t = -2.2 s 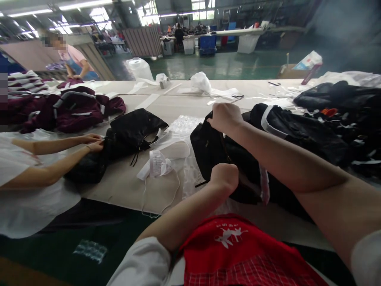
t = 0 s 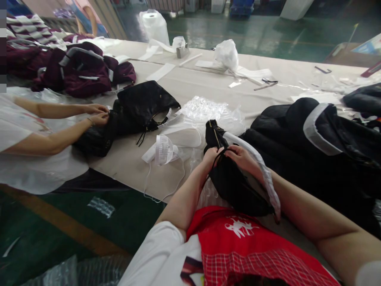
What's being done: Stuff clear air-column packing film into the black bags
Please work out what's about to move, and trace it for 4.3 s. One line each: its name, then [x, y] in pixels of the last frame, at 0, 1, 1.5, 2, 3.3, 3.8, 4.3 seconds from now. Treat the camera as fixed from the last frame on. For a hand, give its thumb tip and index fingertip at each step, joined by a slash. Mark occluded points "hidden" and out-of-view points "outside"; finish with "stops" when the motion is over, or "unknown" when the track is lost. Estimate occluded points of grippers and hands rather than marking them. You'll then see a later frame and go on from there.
black bag with white-wrapped handle: [235, 179] [228, 170] [227, 149] hidden [138, 102] stops
black bag with white-wrapped handle: [342, 143] [342, 143] [342, 143] [342, 143] outside outside [284, 200]
left hand: [224, 149]/[223, 156] [211, 144]/[212, 151] [215, 118]/[220, 130] unknown
right hand: [226, 151]/[226, 155] [263, 187]/[258, 189] unknown

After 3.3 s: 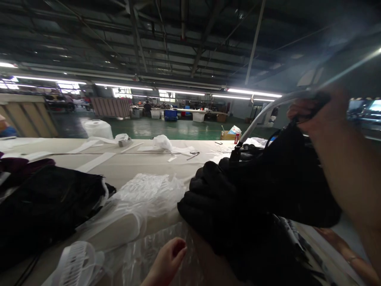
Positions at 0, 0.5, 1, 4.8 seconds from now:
black bag with white-wrapped handle: [286, 175] [253, 208] [215, 247] outside
clear air-column film sheet: [161, 250] [161, 250] [161, 250] [180, 244]
left hand: [187, 249]/[187, 250] [182, 229]/[173, 205] [158, 240]/[165, 233] outside

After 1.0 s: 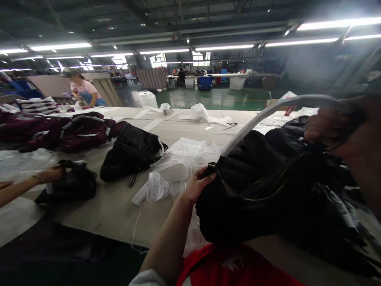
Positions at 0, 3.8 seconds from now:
black bag with white-wrapped handle: [253, 199] [176, 232]
clear air-column film sheet: [194, 234] [222, 190]
left hand: [216, 175]/[218, 174] [171, 216]/[167, 214]
right hand: [344, 105]/[342, 121] [231, 204]/[228, 196]

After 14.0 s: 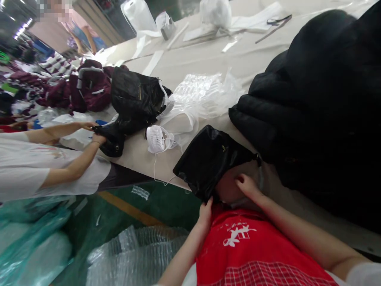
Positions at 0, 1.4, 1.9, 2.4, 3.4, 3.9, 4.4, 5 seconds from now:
black bag with white-wrapped handle: [210, 160] [206, 155] [205, 158] [207, 156] [147, 65] [120, 88] stops
black bag with white-wrapped handle: [339, 56] [339, 56] [339, 56] [339, 56] [339, 56] [339, 56] [310, 60] [267, 65]
left hand: [213, 197]/[214, 200] [197, 185]/[193, 186] [204, 194]/[205, 204] [208, 202]/[209, 210] [103, 22]/[126, 31] [164, 91]/[161, 91] [224, 156]/[223, 149] [191, 148]/[206, 139]
right hand: [237, 182]/[234, 181] [241, 161]/[248, 162] [231, 163]/[231, 153] [212, 166]/[212, 168] unknown

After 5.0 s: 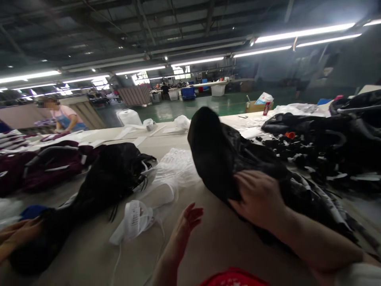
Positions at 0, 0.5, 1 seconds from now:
black bag with white-wrapped handle: [219, 157] [195, 232] [198, 231]
left hand: [184, 215]/[193, 205] [184, 250]/[182, 246] [203, 236]/[199, 231]
right hand: [227, 190]/[232, 188] [219, 259]/[219, 252] [225, 239]/[224, 232]

